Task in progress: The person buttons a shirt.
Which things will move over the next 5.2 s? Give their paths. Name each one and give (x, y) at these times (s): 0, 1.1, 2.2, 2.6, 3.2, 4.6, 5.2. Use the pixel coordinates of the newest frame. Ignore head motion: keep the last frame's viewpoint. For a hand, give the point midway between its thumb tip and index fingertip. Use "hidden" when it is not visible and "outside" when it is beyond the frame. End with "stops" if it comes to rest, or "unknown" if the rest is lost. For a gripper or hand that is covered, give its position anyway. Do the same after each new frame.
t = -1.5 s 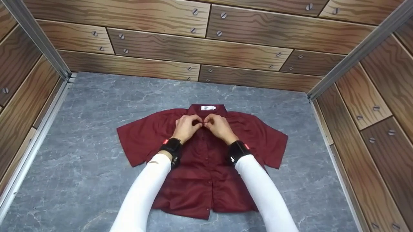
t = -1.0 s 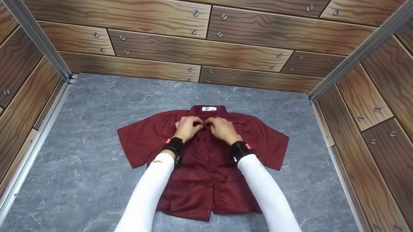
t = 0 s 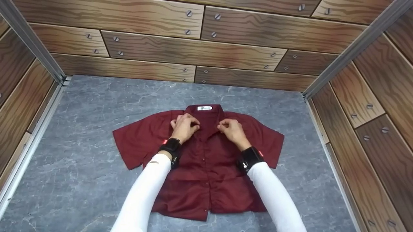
left hand: (206, 128) (209, 127) (211, 124) (210, 124) (209, 124) (210, 117) (208, 115)
right hand: (224, 129) (212, 125) (212, 124) (212, 126) (213, 128) (212, 119) (217, 122)

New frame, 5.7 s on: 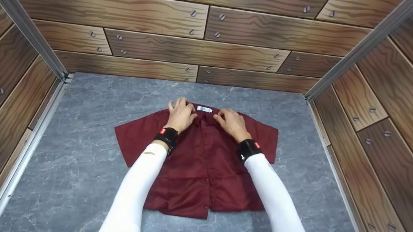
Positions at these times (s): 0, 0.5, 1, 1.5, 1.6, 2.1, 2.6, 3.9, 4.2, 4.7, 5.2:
left hand: (202, 117) (182, 123) (174, 127) (185, 128) (185, 127) (187, 125) (206, 131) (211, 133) stops
right hand: (222, 120) (240, 125) (243, 127) (234, 126) (233, 125) (234, 123) (218, 131) (218, 138) (219, 136) (215, 133) (214, 133)

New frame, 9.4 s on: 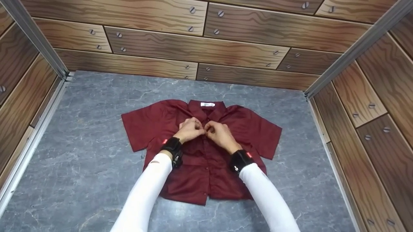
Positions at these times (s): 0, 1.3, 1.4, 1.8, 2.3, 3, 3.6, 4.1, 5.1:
maroon short-sleeved shirt: (204, 148) (204, 147) (204, 147) (204, 147) (204, 148) (204, 147) (204, 145) (204, 145) (204, 138)
left hand: (210, 135) (210, 133) (209, 133) (209, 133) (198, 125) (192, 122) (203, 131) (178, 131) (203, 137)
right hand: (213, 134) (215, 134) (214, 133) (212, 135) (223, 122) (221, 119) (213, 119) (239, 133) (219, 137)

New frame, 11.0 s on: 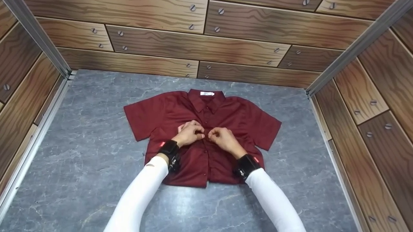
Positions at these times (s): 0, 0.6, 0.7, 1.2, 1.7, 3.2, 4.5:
left hand: (211, 137) (210, 137) (209, 136) (209, 134) (209, 137) (202, 131) (211, 148)
right hand: (216, 139) (215, 137) (213, 138) (213, 139) (213, 126) (223, 134) (214, 147)

